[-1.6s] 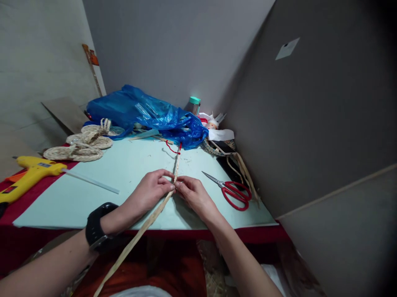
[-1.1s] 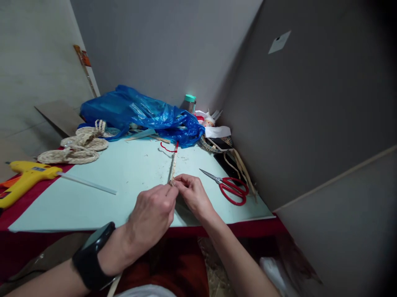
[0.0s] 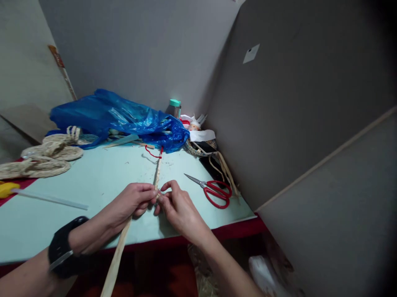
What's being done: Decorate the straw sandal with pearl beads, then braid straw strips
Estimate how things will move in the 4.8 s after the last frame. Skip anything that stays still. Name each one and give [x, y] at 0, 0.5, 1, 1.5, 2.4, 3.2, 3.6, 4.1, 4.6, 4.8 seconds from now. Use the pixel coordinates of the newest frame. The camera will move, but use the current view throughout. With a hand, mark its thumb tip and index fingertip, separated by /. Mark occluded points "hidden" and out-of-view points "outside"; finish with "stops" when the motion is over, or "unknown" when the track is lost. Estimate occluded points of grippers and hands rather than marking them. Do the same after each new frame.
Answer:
straw braid: [156, 185] [157, 181] [158, 180] [153, 182] [151, 186] [152, 179] stops
wide straw husk: [227, 172] [222, 160] [234, 153] [165, 198] [183, 187] [223, 172] stops
straw strip: hidden hidden hidden hidden [155, 201] [154, 205] [151, 206] [164, 194] [164, 198] [163, 204]
left hand: [162, 191]/[156, 201] [162, 189]/[164, 195] [160, 190]/[163, 185] [159, 191]/[160, 191] [161, 189]/[157, 194] [163, 189]/[161, 192] [160, 193]/[162, 195] [163, 189]/[164, 193] [162, 191]/[156, 198] [163, 193]/[159, 197]
right hand: [161, 196]/[159, 193] [226, 163]/[226, 164] [233, 154]/[232, 155] [163, 190]/[172, 192] [182, 177]/[181, 176] [163, 188]/[147, 186] [168, 189]/[164, 193] [159, 186]/[164, 188] [160, 190]/[163, 193] [156, 197]/[163, 200]

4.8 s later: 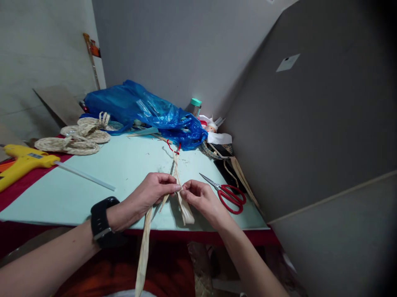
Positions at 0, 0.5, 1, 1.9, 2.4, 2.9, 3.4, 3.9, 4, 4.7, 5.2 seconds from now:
straw strip: [183, 198] [188, 195] [185, 196] [184, 199] [183, 201] [183, 203] [192, 196] [182, 202] [182, 201] [185, 195] [196, 188]
thin straw strip: hidden hidden hidden hidden hidden hidden [223, 174] [296, 154] [269, 157] [238, 180] [238, 180]
left hand: [184, 187]/[179, 191] [184, 185]/[178, 190] [183, 185]/[177, 191] [183, 187]/[177, 191] [182, 190]/[177, 192] [182, 190]/[178, 192] [182, 192]/[178, 194] [183, 192]/[177, 195] [183, 191]/[177, 194] [183, 190]/[183, 190] [182, 182]/[186, 185]
right hand: [178, 191]/[182, 195] [189, 189]/[192, 193] [183, 184]/[184, 188] [182, 188]/[182, 191] [180, 191]/[182, 194] [181, 192]/[183, 194] [239, 173]/[238, 176] [286, 148]/[284, 151] [268, 154]/[265, 154] [178, 178]/[175, 179] [193, 175]/[192, 180]

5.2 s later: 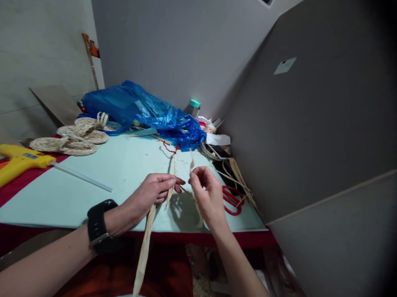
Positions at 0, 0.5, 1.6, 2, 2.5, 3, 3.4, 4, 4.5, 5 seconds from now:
straw braid: [174, 172] [177, 176] [177, 175] [176, 178] [176, 177] [177, 177] [171, 174] [171, 178] [172, 181] [176, 179]
straw strip: [195, 190] [184, 194] [174, 215] [171, 223] [170, 221] [168, 263] [174, 229] [188, 244] [181, 246] [186, 242]
left hand: [180, 184]/[185, 187] [180, 183]/[182, 168] [182, 187]/[179, 180] [179, 190]/[179, 188] [178, 188]/[179, 186] [180, 189]/[182, 185] [174, 187]/[178, 177] [170, 190]/[173, 190] [163, 189]/[164, 193] [160, 225]/[176, 214]
right hand: [191, 176]/[191, 182] [185, 205]/[182, 207] [189, 192]/[188, 188] [180, 195]/[175, 203] [175, 206]/[167, 204] [173, 208]/[167, 201] [173, 184]/[168, 176] [174, 188]/[169, 185] [170, 189]/[170, 199] [176, 187]/[173, 192]

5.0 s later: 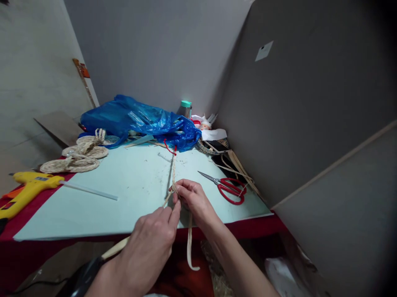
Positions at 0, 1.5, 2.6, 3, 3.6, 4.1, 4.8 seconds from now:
straw strip: [190, 235] hidden [187, 228] [191, 230] [186, 234] [147, 228] [148, 234]
thin straw strip: [235, 173] [235, 173] [235, 173] [235, 173] [235, 173] [235, 173] [221, 166]
left hand: [164, 223]/[179, 211] [176, 194]/[177, 196] [165, 194]/[168, 196] [172, 208]/[178, 205] [176, 188]/[177, 187] [176, 195]/[175, 198] [179, 189]/[171, 197]
right hand: [174, 186]/[172, 192] [184, 202]/[176, 201] [171, 190]/[171, 204] [170, 193]/[163, 195] [172, 191]/[173, 205] [174, 194]/[174, 191] [218, 168]/[213, 166]

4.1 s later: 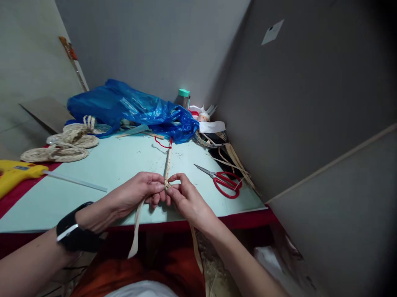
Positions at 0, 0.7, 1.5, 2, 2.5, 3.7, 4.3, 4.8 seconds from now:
straw braid: [167, 173] [167, 173] [166, 169] [167, 171] [168, 171] [167, 175] [160, 174] [159, 175]
straw strip: [137, 221] [138, 227] [134, 231] [135, 229] [135, 229] [131, 235] [124, 238] [119, 248]
thin straw strip: [233, 167] [217, 159] [193, 205] [191, 206] [176, 205] [166, 195] [140, 239] [128, 234]
left hand: [170, 187]/[168, 191] [172, 182]/[164, 190] [170, 180]/[170, 190] [171, 180]/[171, 188] [171, 183]/[173, 189] [167, 187]/[169, 191] [165, 186]/[166, 188] [158, 186]/[156, 179]
right hand: [167, 187]/[168, 183] [214, 161]/[210, 159] [184, 185]/[186, 193] [184, 191]/[186, 198] [175, 201]/[176, 206] [169, 216]/[160, 203] [169, 187]/[166, 189] [159, 187]/[156, 195]

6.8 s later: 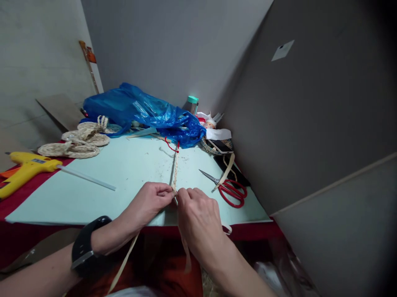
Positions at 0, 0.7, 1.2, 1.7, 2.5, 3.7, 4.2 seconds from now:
left hand: [178, 196]/[175, 203] [171, 191]/[173, 196] [171, 194]/[171, 193] [167, 193]/[163, 202] [165, 231]/[173, 225] [178, 200]/[176, 212] [177, 196]/[176, 204]
right hand: [187, 205]/[178, 206] [174, 191]/[169, 190] [170, 193]/[175, 211] [171, 192]/[172, 207] [175, 193]/[168, 202] [183, 208]/[178, 210] [176, 205]/[173, 202]

